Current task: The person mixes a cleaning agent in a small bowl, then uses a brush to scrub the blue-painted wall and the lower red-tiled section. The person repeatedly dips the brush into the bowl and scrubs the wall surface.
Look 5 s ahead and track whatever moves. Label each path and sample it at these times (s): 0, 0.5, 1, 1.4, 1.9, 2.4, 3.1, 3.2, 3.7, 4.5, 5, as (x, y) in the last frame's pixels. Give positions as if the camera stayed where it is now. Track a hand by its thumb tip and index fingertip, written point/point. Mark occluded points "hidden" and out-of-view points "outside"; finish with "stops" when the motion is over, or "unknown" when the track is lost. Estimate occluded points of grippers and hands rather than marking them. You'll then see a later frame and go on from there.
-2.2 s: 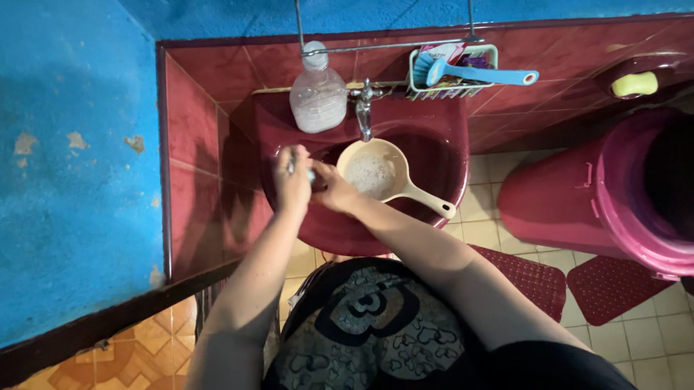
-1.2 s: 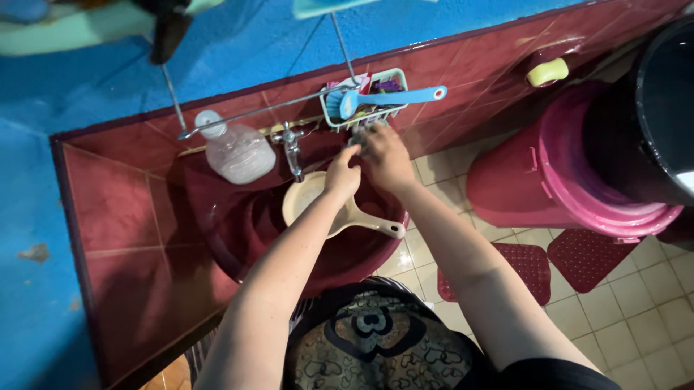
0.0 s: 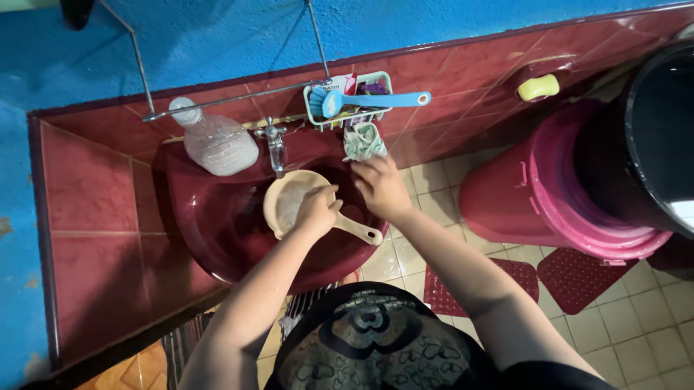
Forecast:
cream plastic dipper bowl with handle: (299, 204) (300, 205) (302, 203) (302, 203) (302, 203) (304, 206) (464, 191) (488, 182) (557, 181) (584, 154) (584, 147)
blue scrub brush: (367, 101) (367, 101) (367, 101) (367, 101) (367, 101) (359, 113) (483, 188) (494, 199) (572, 194) (593, 166) (593, 155)
large black water basin: (654, 141) (654, 141) (654, 141) (654, 141) (654, 141) (654, 141) (654, 141) (654, 141) (654, 141) outside outside
left hand: (341, 201)/(336, 188) (339, 256)/(338, 228) (267, 311)/(260, 317) (252, 344)/(245, 352) (319, 239)/(319, 245) (323, 223)/(333, 228) (436, 229)/(431, 225) (455, 217)/(449, 216) (505, 197)/(503, 198) (531, 175)/(522, 179) (532, 170)/(525, 173)
right hand: (357, 183)/(354, 165) (355, 240)/(347, 224) (470, 349)/(473, 349) (515, 344)/(518, 342) (418, 134)/(416, 112) (400, 135)/(392, 114) (506, 199)/(483, 182) (518, 212)/(505, 204) (585, 214)/(578, 214) (670, 230)/(651, 219) (642, 223)/(624, 210)

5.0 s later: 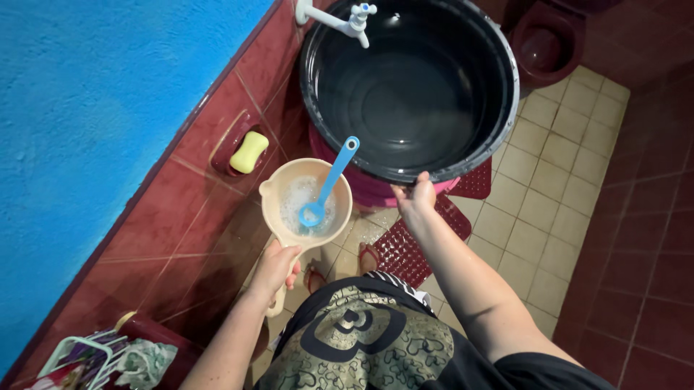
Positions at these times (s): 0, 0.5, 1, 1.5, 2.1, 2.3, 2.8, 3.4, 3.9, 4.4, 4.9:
cream plastic dipper bowl with handle: (307, 204) (306, 205) (322, 204) (334, 207) (331, 216) (331, 216) (320, 221) (315, 225) (310, 227) (334, 222) (392, 237)
blue scrub brush: (330, 184) (332, 193) (349, 202) (356, 204) (353, 206) (349, 208) (342, 207) (332, 218) (332, 212) (350, 213) (397, 243)
left hand: (297, 247)/(298, 246) (285, 240)/(286, 244) (292, 219)/(286, 232) (307, 218)/(300, 230) (303, 232)/(295, 246) (303, 230)/(296, 243) (294, 235)/(286, 249) (291, 238)/(283, 252) (288, 248)/(280, 260) (308, 239)/(296, 248) (363, 260)/(355, 249)
right hand: (427, 170)/(410, 168) (420, 176)/(405, 181) (435, 129)/(430, 137) (337, 160)/(327, 173) (409, 133)/(401, 139) (357, 153)/(351, 166) (402, 123)/(417, 111) (315, 192)/(309, 200) (409, 139)/(438, 123) (338, 181)/(334, 192) (420, 247)/(412, 243)

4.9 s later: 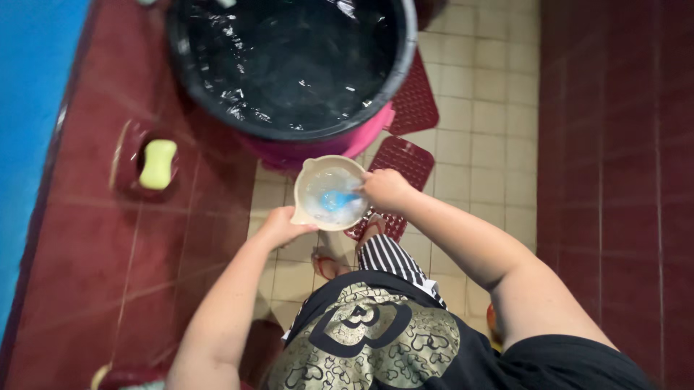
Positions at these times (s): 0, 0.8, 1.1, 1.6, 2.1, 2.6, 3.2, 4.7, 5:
cream plastic dipper bowl with handle: (332, 194) (502, 160) (557, 168) (634, 183) outside outside outside outside outside
blue scrub brush: (346, 198) (495, 179) (548, 175) (604, 187) (687, 223) outside outside hidden outside
left hand: (316, 227)/(307, 221) (471, 187)/(461, 174) (519, 187)/(508, 175) (593, 179)/(581, 167) (672, 195)/(664, 185) outside outside outside outside
right hand: (367, 194)/(360, 193) (519, 198)/(516, 195) (556, 197)/(554, 195) (603, 214)/(601, 209) (682, 244)/(677, 243) outside outside outside outside

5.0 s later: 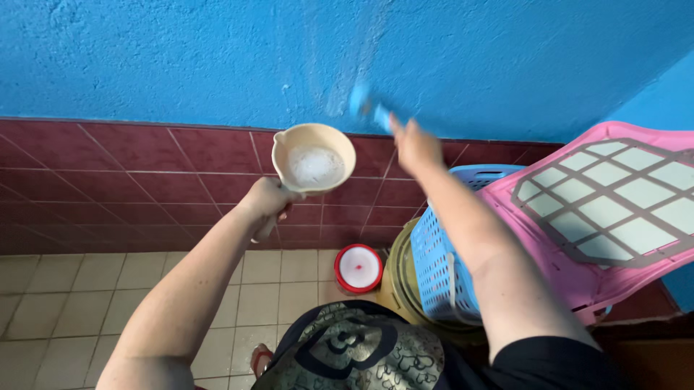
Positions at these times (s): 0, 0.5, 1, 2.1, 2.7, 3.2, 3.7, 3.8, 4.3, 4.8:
cream plastic dipper bowl with handle: (313, 158) (326, 165) (342, 168) (359, 201) (363, 226) (388, 205) (382, 180) (378, 181) (366, 178) (363, 184)
blue scrub brush: (378, 113) (478, 21) (480, 44) (394, 172) (390, 202) (426, 149) (443, 80) (416, 135) (483, 41) (456, 49)
left hand: (302, 198)/(296, 202) (316, 202)/(308, 205) (329, 203)/(321, 206) (347, 237)/(338, 240) (352, 263)/(344, 267) (386, 242)/(378, 245) (377, 219)/(370, 223) (372, 219)/(365, 221) (357, 214)/(349, 216) (355, 218)/(347, 223)
right hand: (399, 135)/(389, 120) (481, 53)/(488, 16) (487, 80)/(492, 50) (400, 198)/(406, 179) (398, 228)/(403, 208) (448, 173)/(444, 146) (458, 115)/(460, 89) (435, 157)/(427, 138) (487, 82)/(496, 51) (470, 88)/(473, 59)

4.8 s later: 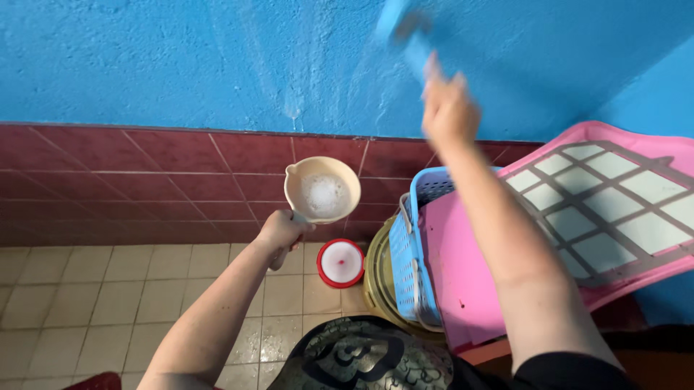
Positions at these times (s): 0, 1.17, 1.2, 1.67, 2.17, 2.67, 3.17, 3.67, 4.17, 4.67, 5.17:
cream plastic dipper bowl with handle: (322, 190) (273, 174) (270, 171) (257, 179) (250, 186) (256, 201) (272, 203) (288, 198) (299, 208) (311, 196) (267, 189)
blue scrub brush: (414, 47) (267, 17) outside (264, 112) (283, 110) (302, 108) (309, 114) (351, 87) (431, 77) (397, 46) (291, 126)
left hand: (313, 226)/(306, 230) (273, 217)/(268, 221) (270, 214)/(264, 219) (258, 216)/(253, 223) (255, 226)/(249, 231) (256, 241)/(249, 246) (269, 242)/(264, 245) (283, 237)/(276, 239) (289, 244)/(284, 245) (300, 231)/(292, 236) (265, 224)/(262, 227)
right hand: (431, 89)/(432, 58) (314, 56)/(313, 34) (315, 16)/outside (289, 121)/(280, 107) (306, 77)/(304, 67) (321, 131)/(309, 111) (320, 130)/(312, 105) (361, 116)/(360, 88) (424, 114)/(439, 89) (398, 93)/(407, 64) (309, 132)/(306, 120)

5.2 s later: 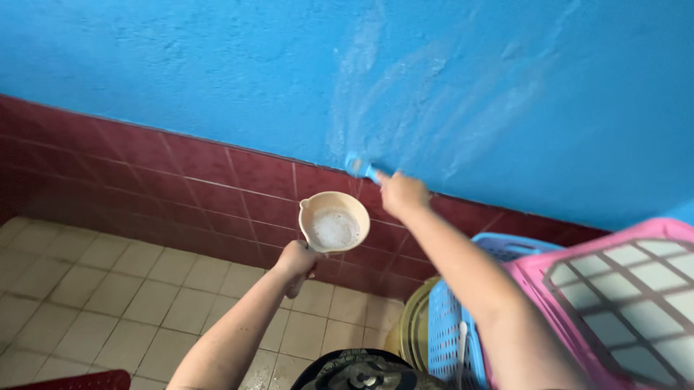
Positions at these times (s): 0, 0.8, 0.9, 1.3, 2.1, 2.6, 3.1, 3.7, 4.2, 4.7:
cream plastic dipper bowl with handle: (334, 222) (292, 219) (289, 220) (293, 220) (296, 225) (298, 230) (350, 221) (332, 223) (286, 205) (241, 193)
blue scrub brush: (369, 171) (324, 121) (319, 100) (375, 181) (269, 156) (312, 238) (440, 194) (327, 171) (340, 178) (231, 148)
left hand: (325, 254)/(321, 256) (290, 252)/(285, 258) (287, 253)/(282, 257) (286, 255)/(279, 258) (297, 257)/(290, 261) (292, 263)/(285, 268) (338, 254)/(331, 255) (328, 256)/(321, 258) (283, 236)/(277, 242) (237, 223)/(234, 228)
right hand: (384, 179)/(382, 169) (340, 155)/(337, 129) (332, 142)/(332, 113) (394, 201)/(389, 183) (286, 166)/(279, 156) (328, 247)/(321, 242) (460, 211)/(455, 195) (346, 190)/(340, 173) (352, 201)/(345, 180) (249, 168)/(242, 151)

